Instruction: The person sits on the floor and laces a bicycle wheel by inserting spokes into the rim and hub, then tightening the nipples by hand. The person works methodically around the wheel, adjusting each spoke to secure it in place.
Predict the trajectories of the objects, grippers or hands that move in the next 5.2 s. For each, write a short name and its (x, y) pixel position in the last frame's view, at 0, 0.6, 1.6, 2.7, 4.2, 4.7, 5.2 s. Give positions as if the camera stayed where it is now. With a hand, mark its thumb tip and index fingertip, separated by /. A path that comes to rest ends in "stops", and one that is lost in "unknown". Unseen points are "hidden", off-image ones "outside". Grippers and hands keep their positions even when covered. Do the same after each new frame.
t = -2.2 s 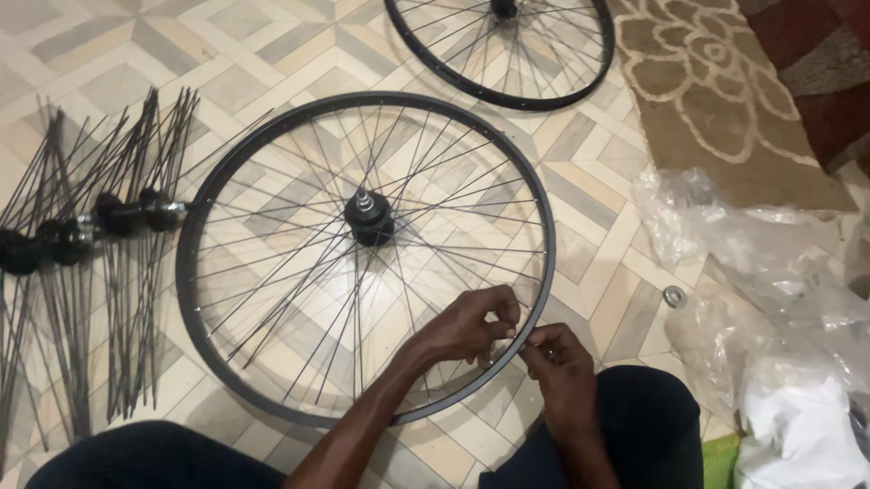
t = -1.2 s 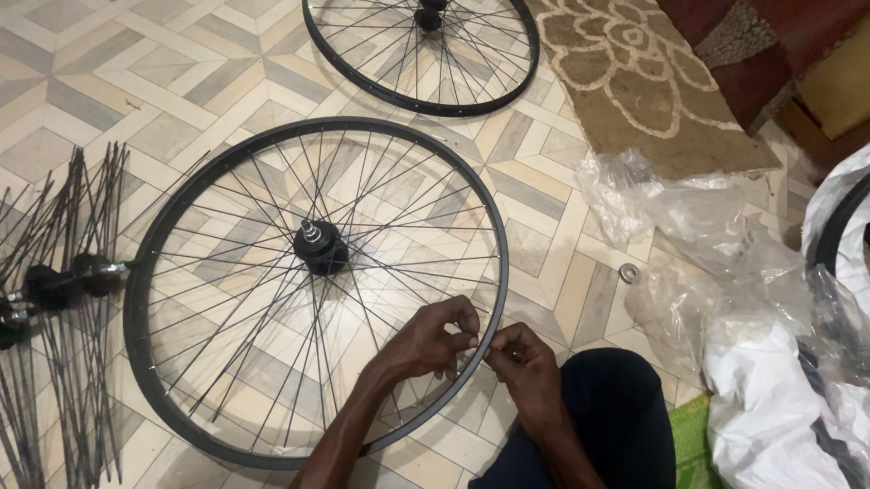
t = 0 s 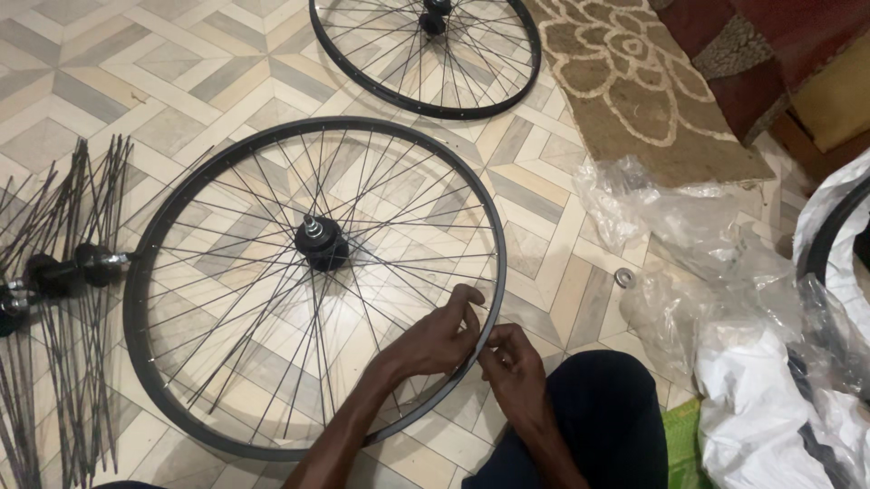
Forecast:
black bicycle wheel, partly laced: (317, 285) (317, 284) (338, 279) (338, 273) (338, 273) (338, 273) (331, 275)
left hand: (480, 328)/(482, 304) (478, 332)/(481, 298) (468, 295)/(473, 270) (377, 322)/(379, 333) (432, 350)/(427, 338) (439, 317)/(408, 295) (474, 328)/(480, 313)
right hand: (481, 351)/(486, 343) (482, 347)/(487, 343) (500, 344)/(500, 330) (494, 341)/(484, 339) (498, 318)/(495, 311) (503, 320)/(497, 311) (504, 326)/(498, 314)

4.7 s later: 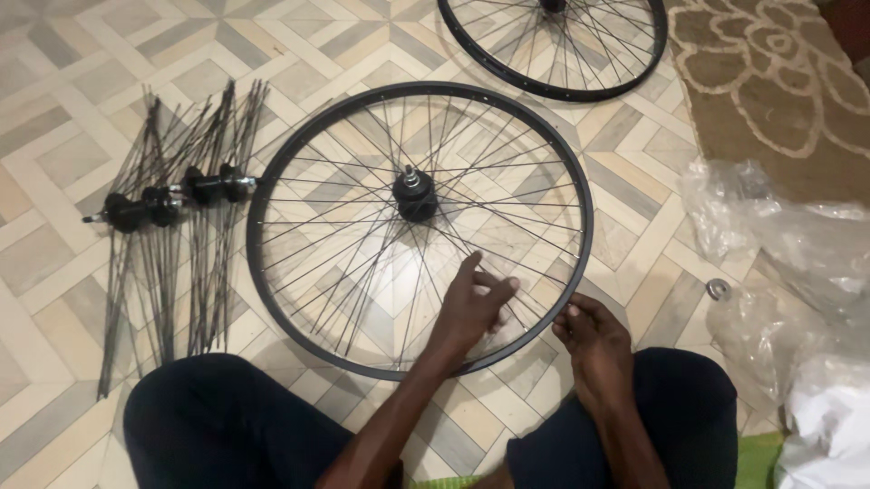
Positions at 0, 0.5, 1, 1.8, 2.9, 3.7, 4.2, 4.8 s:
left hand: (508, 291)/(479, 267) (541, 309)/(549, 297) (548, 303)/(548, 306) (548, 311)/(547, 318) (563, 314)/(573, 277) (552, 314)/(561, 281) (554, 315)/(572, 276) (550, 316)/(570, 271)
right hand: (572, 309)/(566, 300) (572, 315)/(567, 303) (588, 322)/(587, 317) (559, 334)/(568, 329) (565, 337)/(571, 324) (558, 337)/(567, 330) stops

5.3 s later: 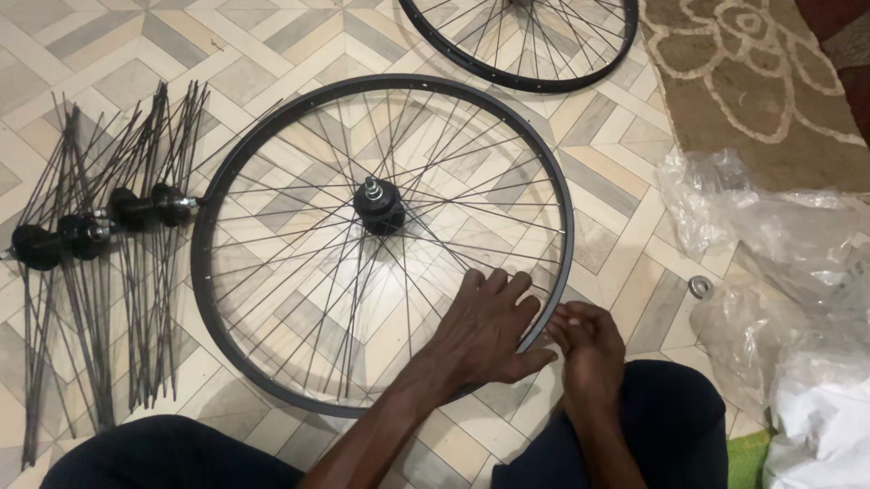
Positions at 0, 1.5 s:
left hand: (543, 359)/(521, 324) (532, 316)/(537, 306)
right hand: (572, 318)/(569, 305) (543, 344)/(550, 339)

